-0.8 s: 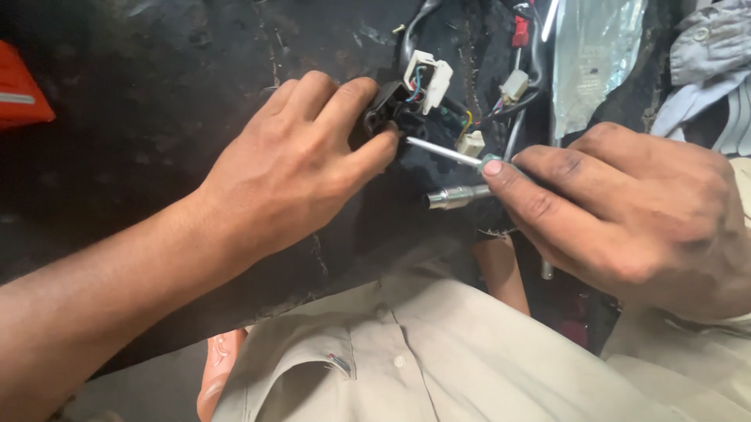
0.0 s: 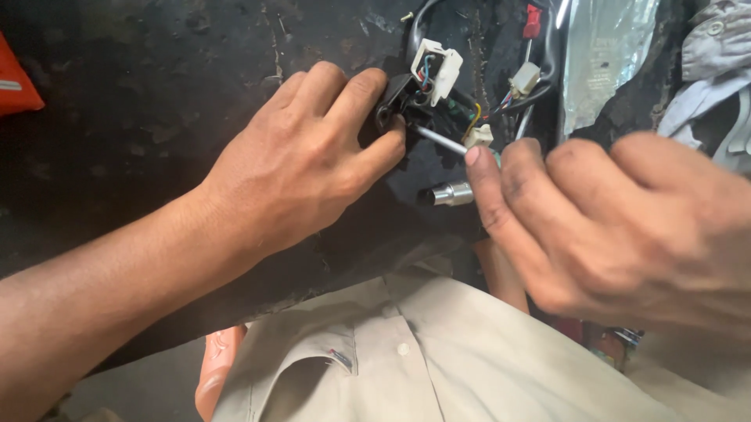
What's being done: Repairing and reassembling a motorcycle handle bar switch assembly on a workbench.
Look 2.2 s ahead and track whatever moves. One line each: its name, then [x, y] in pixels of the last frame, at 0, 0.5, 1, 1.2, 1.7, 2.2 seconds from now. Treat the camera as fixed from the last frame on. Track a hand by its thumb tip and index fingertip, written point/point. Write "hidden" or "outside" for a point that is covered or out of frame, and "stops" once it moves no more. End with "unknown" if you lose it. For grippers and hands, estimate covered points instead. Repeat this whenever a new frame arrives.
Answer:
screwdriver with green handle: [462, 150] [473, 151] [463, 140] [477, 147] [457, 137] [458, 132]
left hand: [355, 159]/[378, 132] [355, 156]/[373, 130] [355, 159]/[370, 138] [355, 156]/[372, 136] [353, 151]/[376, 123] [358, 145]/[398, 101]
right hand: [529, 186]/[491, 130] [538, 170]/[501, 129] [552, 192]/[491, 112] [544, 167]/[515, 102] [537, 165]/[507, 101] [524, 164]/[492, 117]

